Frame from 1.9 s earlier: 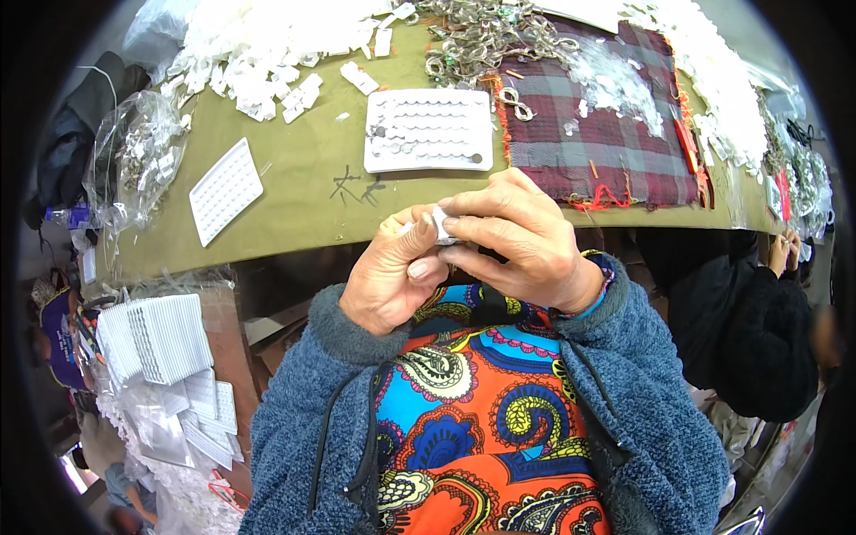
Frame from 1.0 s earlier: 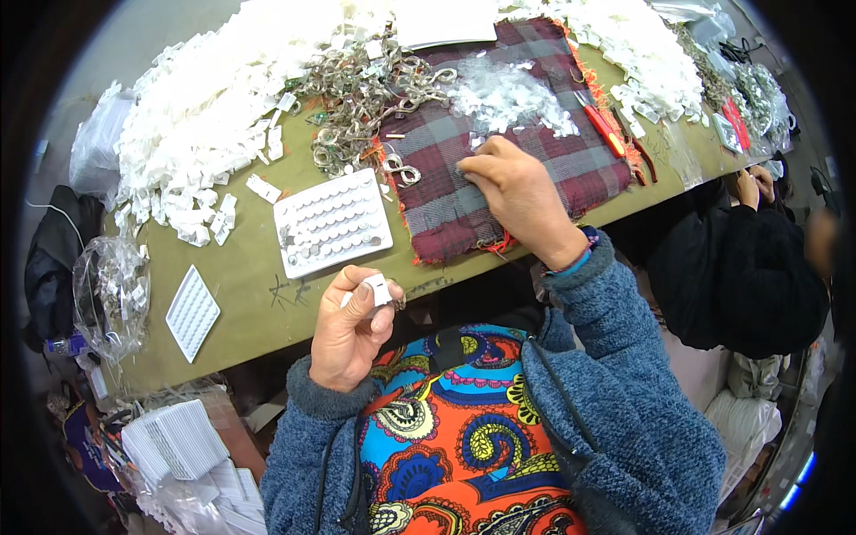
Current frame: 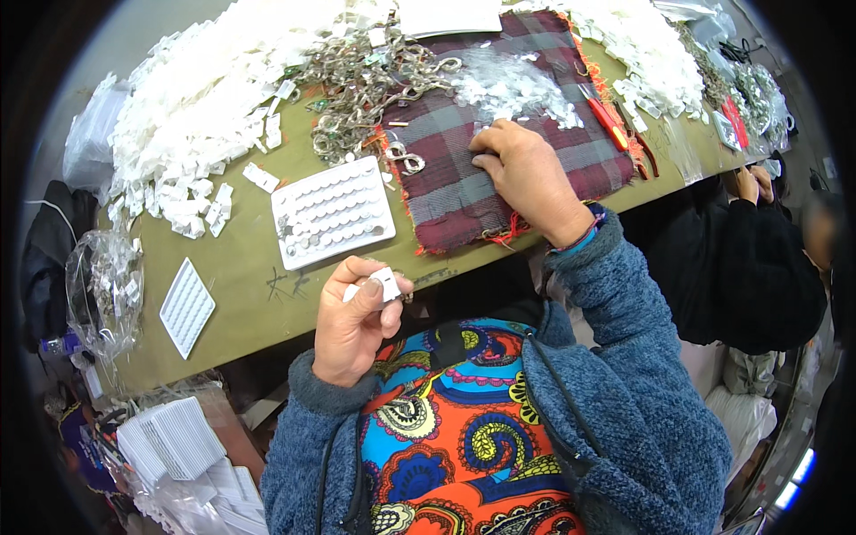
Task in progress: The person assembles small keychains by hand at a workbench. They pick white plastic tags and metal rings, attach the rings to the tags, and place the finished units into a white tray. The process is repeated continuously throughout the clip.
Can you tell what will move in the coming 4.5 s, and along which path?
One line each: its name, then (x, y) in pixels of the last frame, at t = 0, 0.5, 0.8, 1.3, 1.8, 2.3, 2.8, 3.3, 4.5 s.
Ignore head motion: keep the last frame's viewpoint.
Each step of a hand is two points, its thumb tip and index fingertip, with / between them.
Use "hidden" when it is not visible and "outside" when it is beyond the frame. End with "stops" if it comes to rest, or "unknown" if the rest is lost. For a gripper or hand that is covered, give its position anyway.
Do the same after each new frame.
white plastic battery case with wire: (385, 284) (352, 289) (355, 292) (351, 280) (243, 286) hidden hidden hidden hidden
white plastic battery case with wire: (350, 293) (323, 305) (322, 307) (322, 297) (228, 320) hidden hidden hidden hidden
white hinged plastic battery case: (261, 177) (261, 177) (261, 177) (261, 177) (261, 177) (261, 177) (248, 196) (258, 279) (278, 273)
left hand: (368, 280)/(379, 270) (333, 286)/(351, 269) (335, 290)/(351, 274) (343, 279)/(353, 265) (244, 299)/(241, 281) (219, 201)/(222, 190) (252, 206)/(237, 206) (277, 277)/(275, 262) (289, 277)/(282, 259)
right hand: (480, 155)/(479, 145) (374, 282)/(370, 277) (374, 283)/(369, 277) (371, 270)/(364, 268) (372, 270)/(358, 260) (379, 282)/(373, 276) (402, 526)/(362, 512) (288, 227)/(277, 218) (309, 83)/(301, 85)

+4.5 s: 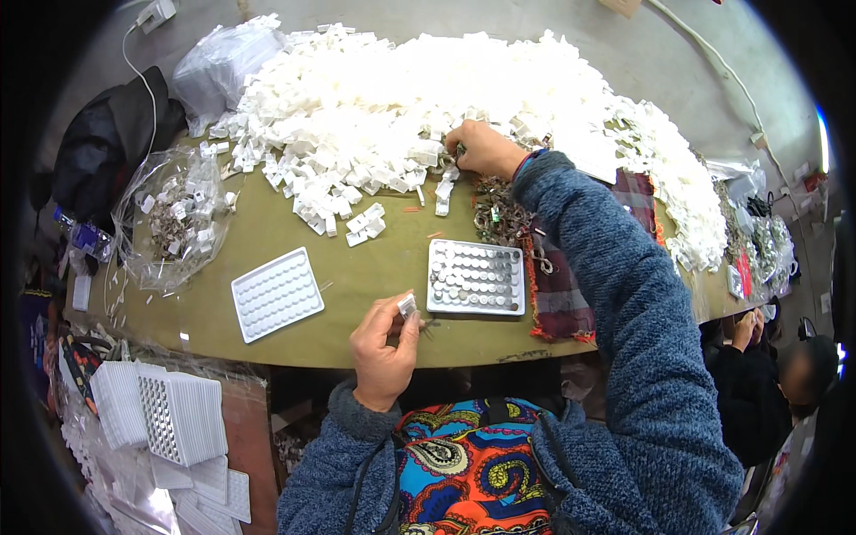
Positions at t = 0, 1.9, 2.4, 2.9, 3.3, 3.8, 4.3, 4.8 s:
white hinged plastic battery case: (407, 306) (407, 306) (406, 301) (401, 299) (399, 304) (462, 323) (516, 359) (476, 326)
coiled wire bundle with circuit board: hidden hidden hidden hidden (464, 197) (492, 332) (505, 328) (541, 341)
left hand: (413, 314)/(411, 296) (411, 314)/(410, 296) (412, 312)/(410, 292) (411, 308)/(407, 290) (399, 301)/(412, 290) (438, 316)/(463, 309) (498, 358)/(514, 343) (485, 335)/(485, 317)
right hand: (462, 157)/(454, 154) (458, 190)/(453, 186) (434, 208)/(423, 202) (437, 182)/(437, 180) (452, 181)/(448, 186) (511, 334)/(513, 328) (519, 335)/(517, 328) (558, 327)/(545, 326)

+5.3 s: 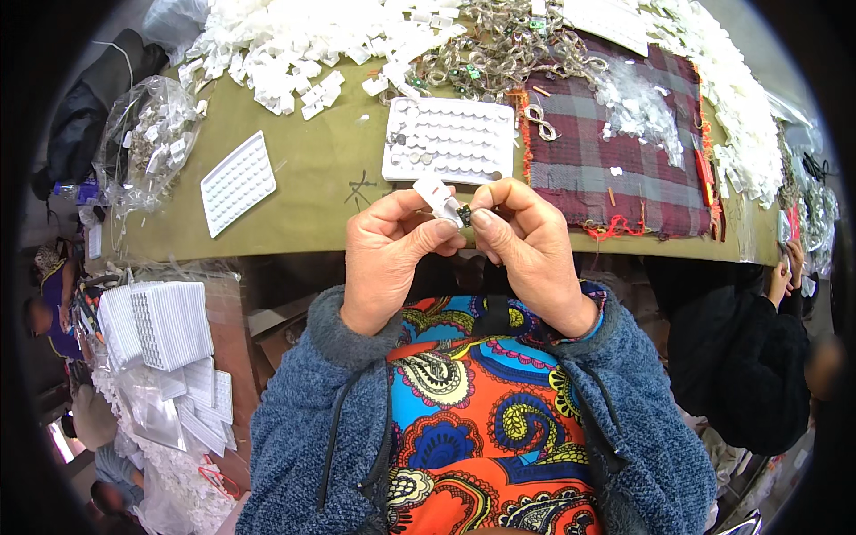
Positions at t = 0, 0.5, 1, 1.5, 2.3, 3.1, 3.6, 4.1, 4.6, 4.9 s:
white hinged plastic battery case: (439, 199) (444, 184) (451, 186) (438, 201) (436, 204) (439, 200) (453, 204) (437, 197) (440, 189) (449, 193)
coiled wire bundle with circuit board: (467, 215) (460, 208) (467, 217) (474, 225) (471, 227) (469, 235) (468, 225) (468, 215) (471, 204) (478, 211)
left hand: (444, 216)/(450, 191) (438, 200)/(447, 190) (460, 204)/(459, 190) (455, 211)/(440, 194) (456, 215)/(437, 202) (425, 208)/(446, 191) (447, 227)/(456, 208) (420, 202)/(437, 184) (420, 193)/(440, 179) (428, 196)/(448, 183)
right hand: (474, 212)/(471, 211) (467, 218)/(469, 200) (473, 224)/(479, 211) (476, 226)/(479, 221) (479, 224)/(482, 219) (476, 209)/(485, 193) (460, 225)/(467, 212) (503, 184)/(509, 175) (503, 177)/(492, 163) (494, 191)/(490, 178)

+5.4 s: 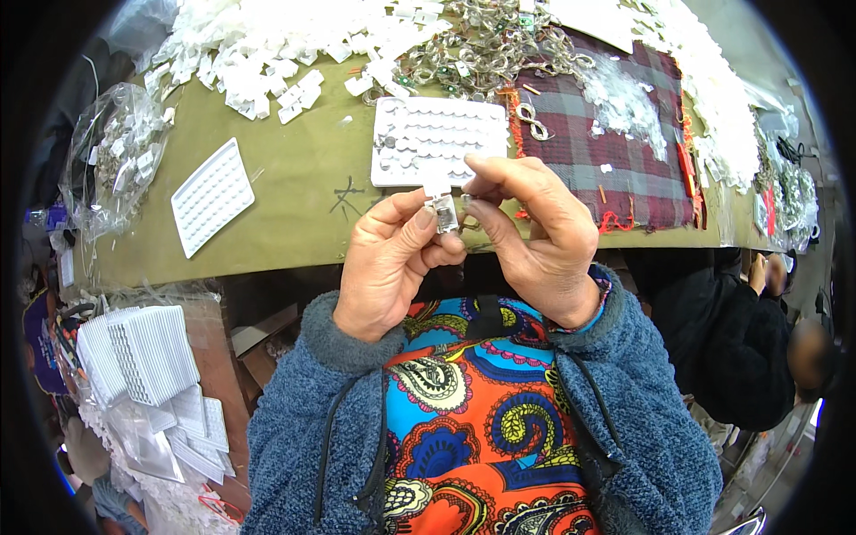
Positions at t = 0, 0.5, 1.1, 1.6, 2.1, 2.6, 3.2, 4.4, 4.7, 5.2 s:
white hinged plastic battery case: (441, 206) (426, 209) (426, 206) (423, 209) (438, 208) (427, 210) (450, 213) (571, 241) (560, 236) (550, 229)
coiled wire bundle with circuit board: (469, 223) (464, 234) (463, 222) (465, 239) hidden hidden hidden hidden (583, 255) (567, 252)
left hand: (419, 212)/(442, 190) (430, 220)/(439, 205) (418, 206)/(435, 194) (415, 219)/(434, 206) (417, 211)/(438, 193) (414, 213)/(429, 195) (429, 223)/(451, 206) (565, 225)/(570, 239) (552, 217)/(555, 216) (543, 211)/(547, 213)
right hand: (475, 205)/(464, 168) (508, 166)/(505, 136) (492, 165)/(485, 135) (492, 161)/(484, 145) (462, 206)/(457, 192) (443, 207)/(446, 197) (461, 224)/(457, 211) (564, 258)/(584, 241) (605, 218)/(615, 202) (606, 150)/(607, 141)

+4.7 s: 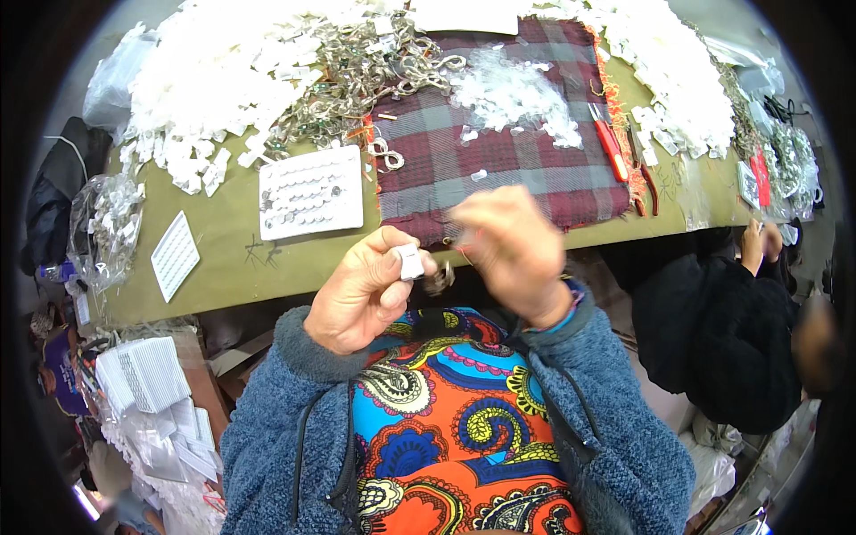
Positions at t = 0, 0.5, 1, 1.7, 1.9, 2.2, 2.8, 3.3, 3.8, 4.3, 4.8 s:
white hinged plastic battery case: (409, 262) (401, 256) (404, 269) (375, 273) (375, 269) (378, 268) (379, 270) (373, 259) (329, 277) (349, 292) (331, 272)
coiled wire bundle with circuit board: (439, 277) (422, 276) (423, 290) (395, 294) (395, 292) (395, 290) (397, 293) (398, 267) (354, 291) hidden hidden
left hand: (390, 247)/(408, 242) (385, 242)/(404, 240) (390, 253)/(405, 254) (360, 254)/(371, 254) (361, 252)/(373, 254) (365, 250)/(376, 253) (364, 254)/(377, 256) (352, 254)/(377, 239) (313, 270)/(332, 258) (336, 277)/(353, 269) (322, 269)/(334, 257)
right hand: (459, 235)/(462, 217) (495, 152)/(493, 142) (478, 167)/(482, 165) (506, 181)/(503, 161) (495, 188)/(495, 179) (501, 163)/(501, 154) (513, 160)/(510, 154) (472, 183)/(462, 182) (350, 273)/(321, 256) (361, 288)/(327, 276) (350, 263)/(344, 263)

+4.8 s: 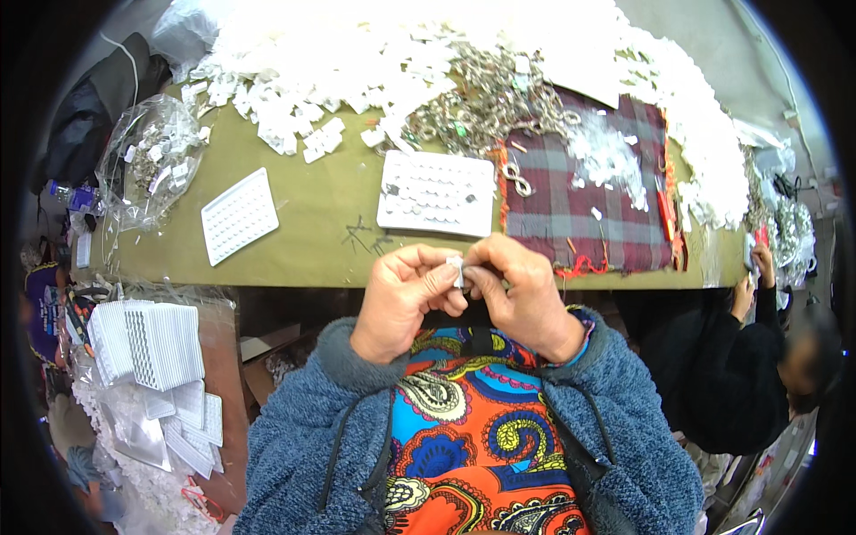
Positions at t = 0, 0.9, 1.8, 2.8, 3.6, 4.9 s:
white hinged plastic battery case: (455, 272) (400, 255) (444, 258) (478, 311) (443, 274) (433, 288)
white hinged plastic battery case: hidden hidden (464, 252) (505, 306) (469, 256) (459, 273)
figure-eight coiled wire bundle: (518, 179) (518, 179) (536, 171) (495, 276) (486, 275) (488, 287)
left hand: (449, 267)/(458, 259) (377, 242)/(402, 240) (458, 253)/(477, 248) (499, 318)/(502, 302) (472, 275)/(480, 255) (474, 286)/(473, 268)
right hand: (474, 267)/(473, 265) (437, 255)/(420, 245) (541, 180)/(544, 182) (504, 278)/(497, 272) (490, 280)/(492, 277) (484, 286)/(491, 282)

